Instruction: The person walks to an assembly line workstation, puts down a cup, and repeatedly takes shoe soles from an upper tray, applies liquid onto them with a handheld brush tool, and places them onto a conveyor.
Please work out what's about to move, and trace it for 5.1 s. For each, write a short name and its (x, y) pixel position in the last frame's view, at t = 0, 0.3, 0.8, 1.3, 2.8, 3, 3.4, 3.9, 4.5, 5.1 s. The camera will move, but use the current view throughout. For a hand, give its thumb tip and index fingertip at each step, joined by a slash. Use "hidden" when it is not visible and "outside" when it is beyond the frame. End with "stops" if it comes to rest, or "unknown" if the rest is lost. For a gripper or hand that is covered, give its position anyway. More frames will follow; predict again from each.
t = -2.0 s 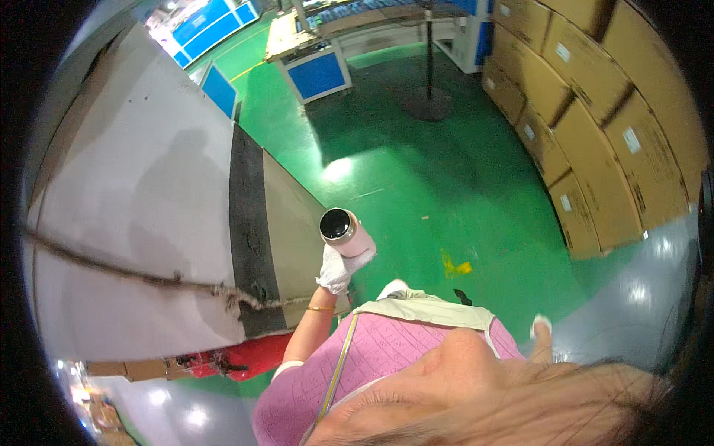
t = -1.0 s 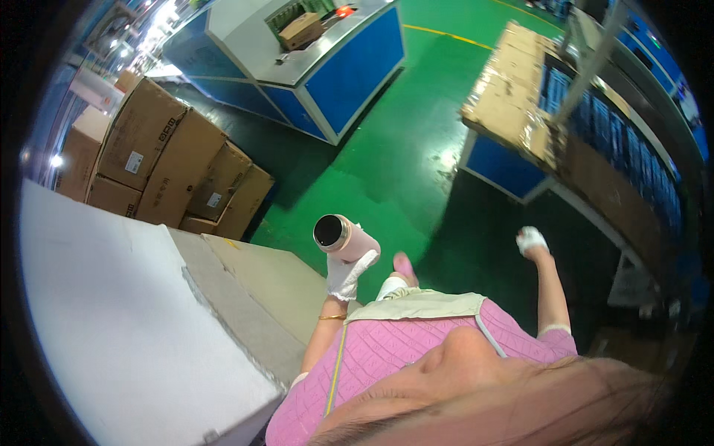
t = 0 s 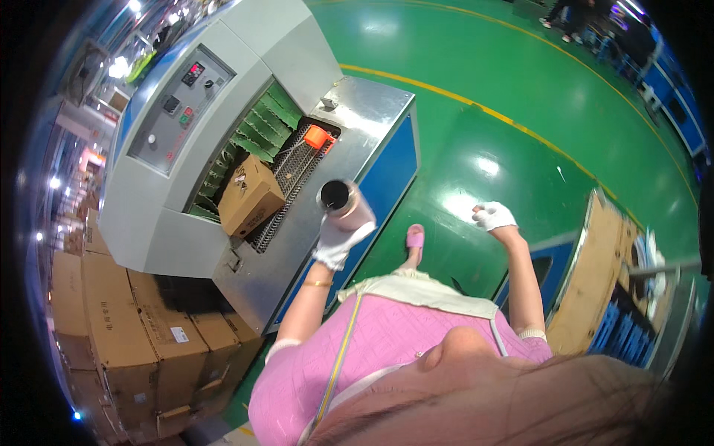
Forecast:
pink thermos cup with black lid: (346, 205) (438, 74) outside outside outside outside outside outside outside outside
left hand: (372, 229)/(356, 198) (454, 91)/(435, 66) (491, 6)/outside outside outside outside outside outside outside outside
right hand: (478, 212)/(478, 212) (546, 246)/(545, 244) (559, 98)/(562, 105) (560, 195)/(561, 202) outside outside outside outside outside (583, 11)/(584, 13)

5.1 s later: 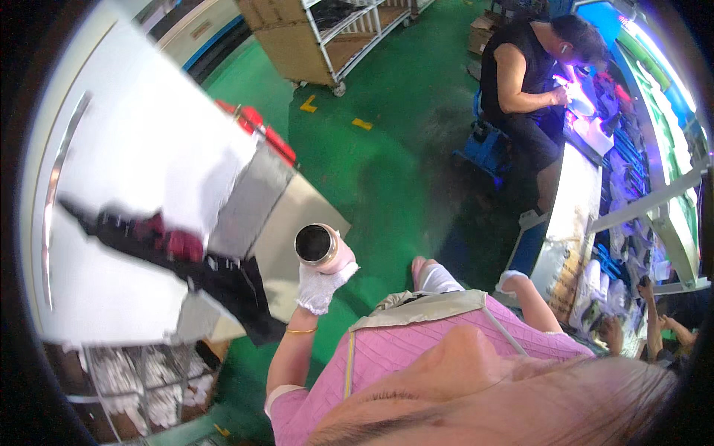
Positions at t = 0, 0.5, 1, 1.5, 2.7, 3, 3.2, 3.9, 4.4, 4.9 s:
pink thermos cup with black lid: (325, 250) (341, 58) outside outside outside outside outside outside stops
left hand: (356, 265)/(335, 237) (360, 63)/(346, 55) (369, 3)/outside outside outside outside outside outside stops
right hand: (499, 290)/(503, 288) (453, 128)/(458, 133) (457, 66)/(463, 75) outside/(424, 1) outside outside outside outside outside outside

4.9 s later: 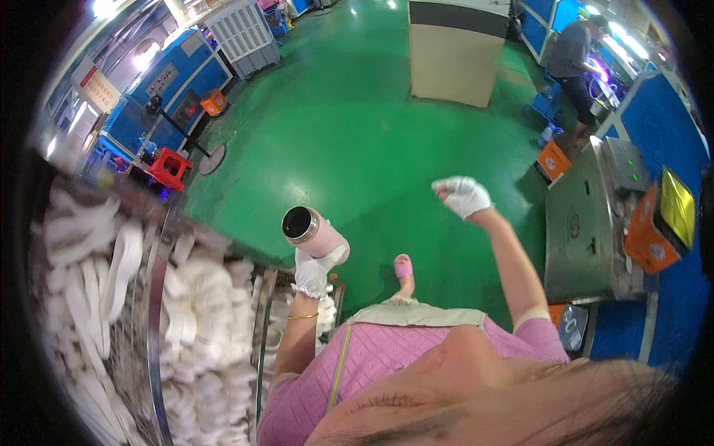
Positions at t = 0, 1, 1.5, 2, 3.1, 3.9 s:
pink thermos cup with black lid: (315, 234) (311, 42) (321, 11) outside outside outside
left hand: (342, 255)/(321, 228) (323, 43)/(313, 43) (330, 12)/(323, 11) outside outside outside
right hand: (446, 202)/(441, 199) outside outside outside outside/(402, 1) outside

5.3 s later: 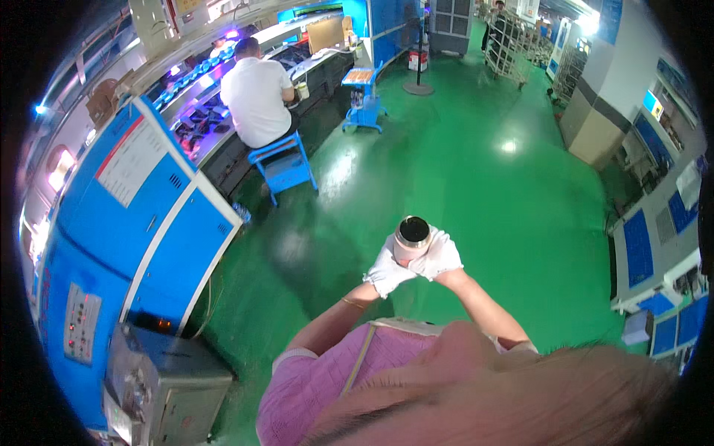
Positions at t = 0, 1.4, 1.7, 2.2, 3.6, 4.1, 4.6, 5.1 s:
pink thermos cup with black lid: (412, 241) (417, 42) (397, 33) (359, 29) (349, 36) stops
blue chair with wooden slat seat: (363, 96) (363, 96) (363, 96) (359, 82) (348, 39) hidden hidden hidden
left hand: (428, 268)/(413, 232) (368, 76)/(360, 80) (350, 88)/(342, 94) (355, 68)/(349, 73) (322, 38)/(314, 38) (276, 38)/(267, 36) (250, 49)/(243, 48) (259, 55)/(255, 56)
right hand: (401, 257)/(416, 234) (414, 41)/(417, 39) (395, 33)/(396, 29) (360, 28)/(360, 25) (352, 37)/(356, 37) (333, 60)/(333, 63) (327, 63)/(327, 64) (331, 50)/(330, 53)

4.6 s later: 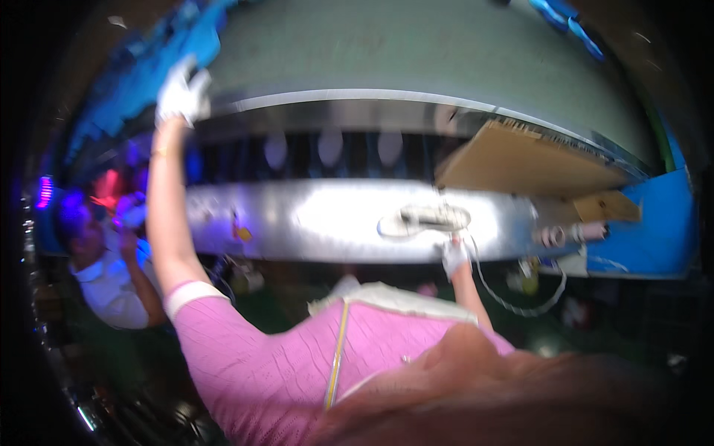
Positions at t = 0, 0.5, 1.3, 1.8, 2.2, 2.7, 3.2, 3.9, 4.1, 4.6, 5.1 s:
blue shoe sole: hidden hidden hidden (187, 136) (380, 294) (458, 250) (470, 252) (453, 261) (450, 266) (455, 221) (453, 198)
black-handled brush tool with hose: (430, 221) (430, 221) (430, 221) (414, 214) (466, 221) (532, 255) (517, 262) (495, 288) (493, 295) (491, 297) (496, 279)
left hand: (208, 73)/(194, 57) (249, 95)/(246, 88) (259, 89)/(265, 96) (138, 159)/(154, 182) (331, 212)/(379, 214) (434, 187)/(483, 205) (453, 207)/(483, 209) (444, 207)/(473, 219) (438, 216)/(469, 232) (425, 211)/(475, 220) (401, 199)/(483, 192)
right hand: (458, 240)/(453, 240) (502, 238)/(489, 239) (500, 225)/(502, 223) (416, 214)/(419, 208) (456, 216)/(460, 210) (507, 238)/(516, 235) (494, 237)/(504, 234) (472, 274)/(476, 270) (468, 282)/(468, 279) (467, 281)/(473, 279) (473, 269)/(477, 266)

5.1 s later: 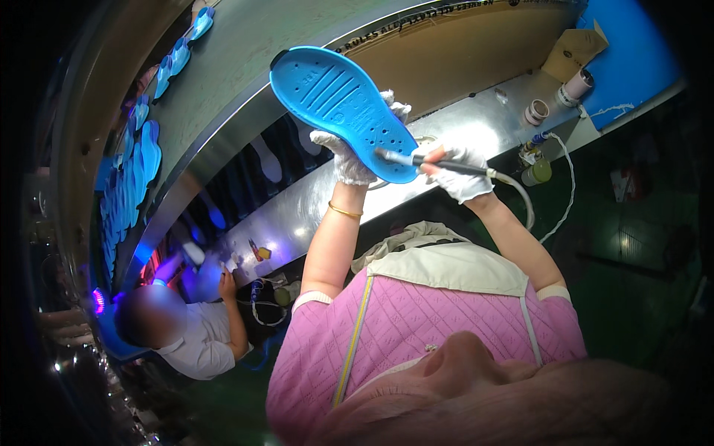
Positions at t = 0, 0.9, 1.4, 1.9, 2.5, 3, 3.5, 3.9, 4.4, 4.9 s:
blue shoe sole: (346, 114) (387, 123) (375, 129) (381, 154) (382, 138) (375, 127) (392, 105) (356, 89) (353, 87) (406, 102)
black-handled brush tool with hose: (437, 164) (435, 161) (439, 151) (449, 134) (427, 152) (430, 160) (451, 156) (415, 154) (401, 167) (424, 139)
left hand: (298, 144)/(377, 91) (383, 96)/(395, 111) (366, 101)/(383, 110) (356, 138)/(383, 133) (343, 115)/(388, 104) (331, 109)/(383, 96) (351, 129)/(400, 103) (312, 114)/(366, 87) (310, 89)/(361, 81) (377, 80)/(397, 94)
right hand: (426, 170)/(427, 164) (415, 177)/(416, 173) (423, 163)/(425, 160) (429, 137)/(436, 129) (403, 157)/(407, 150) (409, 169)/(410, 163) (431, 162)/(431, 159) (395, 162)/(396, 156) (371, 174)/(371, 168) (406, 153)/(403, 146)

